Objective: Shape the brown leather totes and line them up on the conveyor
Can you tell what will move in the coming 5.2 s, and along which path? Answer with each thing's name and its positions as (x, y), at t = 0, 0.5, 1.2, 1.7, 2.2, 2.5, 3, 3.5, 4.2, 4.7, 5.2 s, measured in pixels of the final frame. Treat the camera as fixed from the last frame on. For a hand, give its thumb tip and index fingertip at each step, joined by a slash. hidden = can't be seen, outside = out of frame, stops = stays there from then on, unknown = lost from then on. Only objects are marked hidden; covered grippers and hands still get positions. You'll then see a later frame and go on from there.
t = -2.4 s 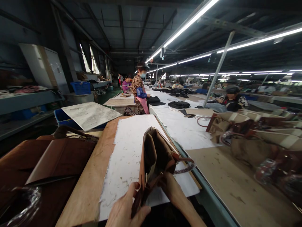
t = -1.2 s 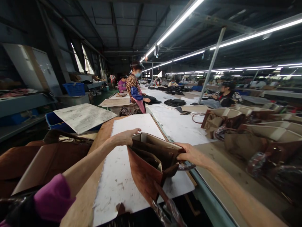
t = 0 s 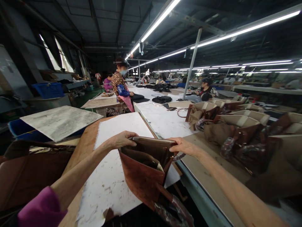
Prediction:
brown leather tote bag: (145, 168) (145, 166) (145, 167) (145, 167) (145, 168) (144, 169) (144, 169) (145, 167) (145, 168) (143, 169) (145, 158)
left hand: (135, 146)/(141, 142) (137, 143)/(141, 141) (136, 142)/(140, 139) (137, 138)/(138, 140) (136, 138)/(137, 140) (136, 138)/(137, 140) (137, 137)/(137, 140) (136, 137)/(136, 141) (136, 137)/(136, 140) (134, 133)/(134, 132) (122, 152)/(124, 147)
right hand: (171, 151)/(162, 143) (168, 145)/(165, 141) (167, 142)/(164, 141) (167, 141)/(164, 140) (159, 140)/(161, 140) (149, 138)/(151, 140) (140, 135)/(142, 138) (166, 140)/(167, 142) (162, 139)/(164, 142) (136, 137)/(136, 135) (163, 133)/(164, 135)

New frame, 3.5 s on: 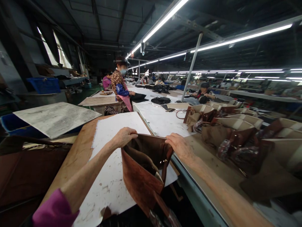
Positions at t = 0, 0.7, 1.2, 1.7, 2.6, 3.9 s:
brown leather tote bag: (144, 166) (145, 167) (143, 168) (146, 157) (148, 161) (152, 156)
left hand: (137, 136)/(136, 140) (137, 136)/(136, 139) (135, 132)/(135, 131) (124, 150)/(125, 145) (126, 152)/(129, 154) (134, 144)/(134, 144)
right hand: (166, 140)/(167, 142) (162, 138)/(164, 142) (136, 136)/(136, 134) (163, 133)/(164, 135) (171, 140)/(173, 142) (171, 140)/(172, 142)

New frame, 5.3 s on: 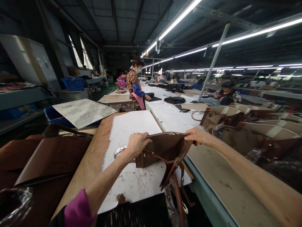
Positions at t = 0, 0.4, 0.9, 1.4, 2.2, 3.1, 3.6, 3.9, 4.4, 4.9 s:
left hand: (151, 140)/(146, 140) (151, 140)/(152, 139) (148, 138)/(150, 140) (150, 137)/(150, 137) (167, 135)/(165, 135) (171, 135)/(169, 133) (172, 135)/(171, 133) stops
right hand: (186, 139)/(188, 142) (186, 138)/(187, 141) (186, 139)/(188, 141) (186, 138)/(188, 141) (187, 139)/(189, 142) (187, 138)/(189, 142) (181, 136)/(181, 134) (182, 135)/(181, 134) stops

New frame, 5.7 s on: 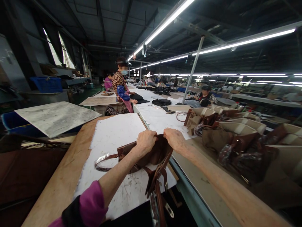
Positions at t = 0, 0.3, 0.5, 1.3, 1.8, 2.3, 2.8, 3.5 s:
left hand: (156, 139)/(157, 137) (158, 137)/(156, 138) (158, 137)/(156, 138) (160, 138)/(160, 137) (161, 139)/(161, 136) (149, 139)/(150, 138) (142, 139)/(141, 141) (131, 141)/(131, 144)
right hand: (166, 136)/(165, 137) (165, 136)/(165, 137) (165, 135)/(166, 136) (168, 139)/(167, 142) (164, 137)/(163, 141) (163, 136)/(165, 141) (150, 139)/(149, 139) (154, 136)/(156, 140)

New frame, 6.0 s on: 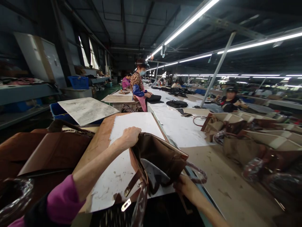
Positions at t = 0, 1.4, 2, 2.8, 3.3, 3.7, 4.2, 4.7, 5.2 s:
left hand: (135, 137)/(139, 137) (136, 140)/(140, 136) (142, 138)/(146, 139) (148, 138)/(148, 139) (146, 137)/(145, 138) stops
right hand: (174, 183)/(174, 186) (181, 149)/(180, 150) (183, 151)/(181, 152) (179, 149)/(177, 146) (177, 145)/(175, 143) (173, 143)/(171, 142) (166, 139)/(167, 143) (163, 137)/(164, 140) (152, 134)/(153, 135)

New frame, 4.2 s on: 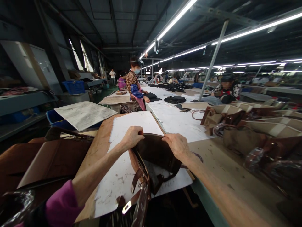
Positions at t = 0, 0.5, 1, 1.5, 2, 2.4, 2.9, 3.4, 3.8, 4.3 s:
brown leather tote bag: (153, 160) (153, 160) (153, 159) (153, 159) (153, 159) (154, 158) (156, 165) (157, 170) (154, 167) (153, 168)
left hand: (143, 137)/(142, 138) (142, 136)/(142, 137) (142, 136)/(142, 137) (143, 135)/(144, 133) (143, 135)/(145, 135) (143, 135)/(145, 136) (143, 137)/(145, 138) (142, 144)/(143, 127) (132, 141)/(135, 137) (131, 143)/(136, 139)
right hand: (163, 138)/(166, 141) (161, 136)/(162, 138) (149, 134)/(151, 135) (148, 134)/(148, 135) (153, 133)/(154, 136) (175, 137)/(177, 142) (177, 143)/(181, 152) (177, 153)/(182, 158) (153, 141)/(155, 140) (147, 139)/(149, 137)

